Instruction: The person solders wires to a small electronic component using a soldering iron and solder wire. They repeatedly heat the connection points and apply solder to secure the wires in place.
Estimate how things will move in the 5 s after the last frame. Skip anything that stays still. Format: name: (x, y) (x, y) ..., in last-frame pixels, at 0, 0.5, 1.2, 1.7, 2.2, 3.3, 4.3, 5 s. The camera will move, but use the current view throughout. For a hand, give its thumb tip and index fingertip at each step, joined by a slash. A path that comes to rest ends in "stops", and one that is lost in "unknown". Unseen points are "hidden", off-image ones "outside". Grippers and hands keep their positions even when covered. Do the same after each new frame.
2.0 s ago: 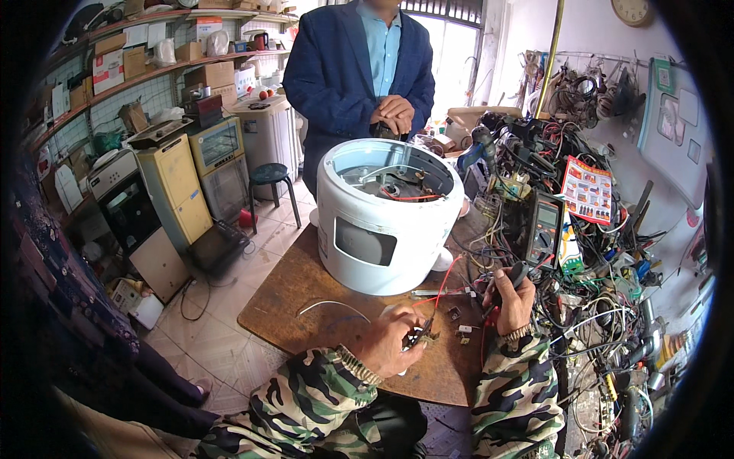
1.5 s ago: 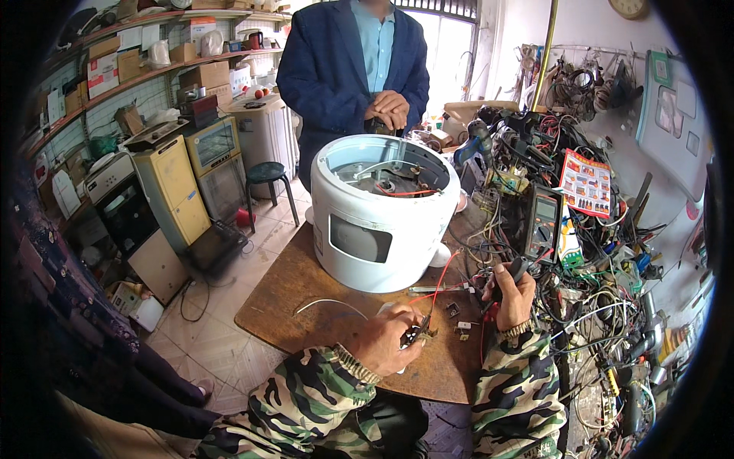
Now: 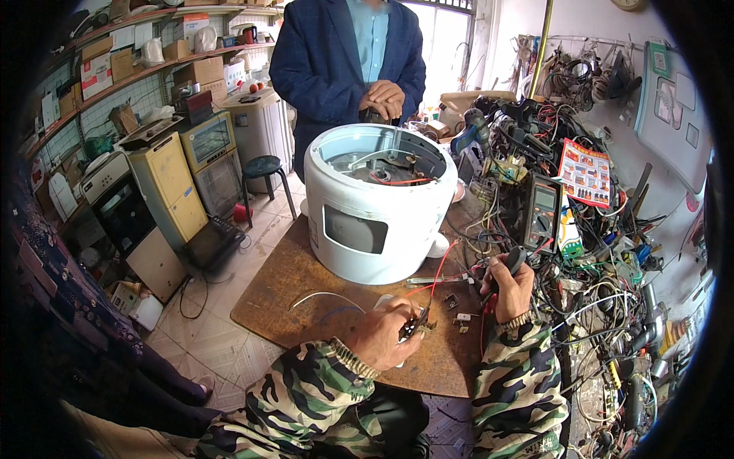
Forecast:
cooker switch assembly with white panel, metal lever and wires: (413, 325) (414, 326) (412, 324) (411, 324) (409, 324) (431, 321) stops
left hand: (419, 334)/(414, 320) (420, 336)/(416, 321) (413, 335)/(414, 314) (413, 334)/(414, 314) (412, 335)/(413, 317) (436, 332)/(431, 318) stops
right hand: (493, 258)/(491, 262) (495, 258)/(491, 263) (492, 256)/(489, 261) (493, 256)/(490, 260) (497, 252)/(491, 259) (506, 254)/(503, 258) (518, 233)/(511, 247) (513, 238)/(507, 252)

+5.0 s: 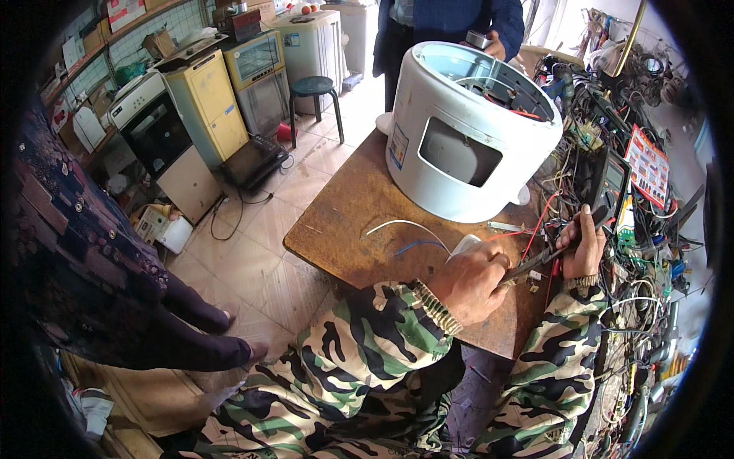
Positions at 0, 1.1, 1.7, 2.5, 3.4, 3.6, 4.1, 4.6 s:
black soldering iron: (572, 239) (573, 234) (575, 232) (586, 225) (578, 222) (580, 224) (576, 228) (586, 220)
right hand: (588, 206)/(578, 218) (576, 210)/(573, 220) (573, 211)/(569, 218) (565, 216)/(562, 223) (557, 210)/(555, 220) (564, 211)/(561, 217) stops

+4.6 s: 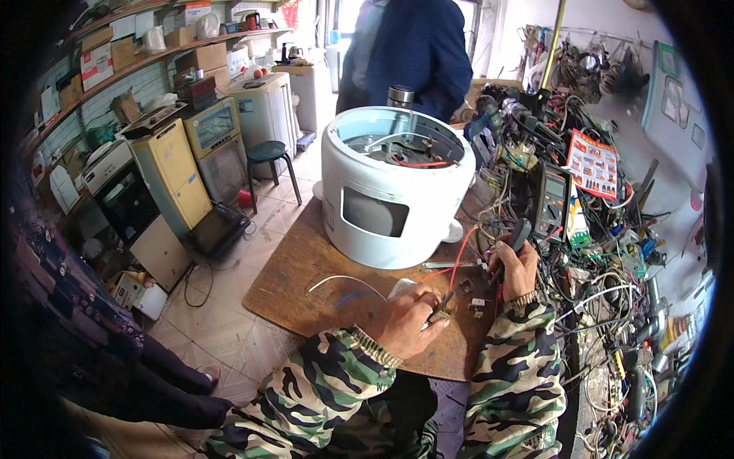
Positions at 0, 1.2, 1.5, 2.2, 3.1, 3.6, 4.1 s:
black soldering iron: (515, 241) (519, 252) (532, 253) (519, 257) stops
cooker switch assembly with white panel, metal lever and wires: (437, 312) (441, 312) (447, 306) (425, 307) (411, 297) (414, 296) (437, 306)
left hand: (442, 322)/(433, 305) (445, 324)/(437, 307) (448, 325)/(441, 304) (427, 317)/(430, 299) (409, 311)/(415, 294) (402, 284)/(418, 277) (429, 306)/(435, 287)
right hand: (498, 241)/(497, 242) (512, 256)/(525, 248) (524, 252)/(535, 246) (462, 294)/(463, 289) (482, 253)/(480, 251) (488, 306)/(490, 293) (413, 349)/(477, 277)

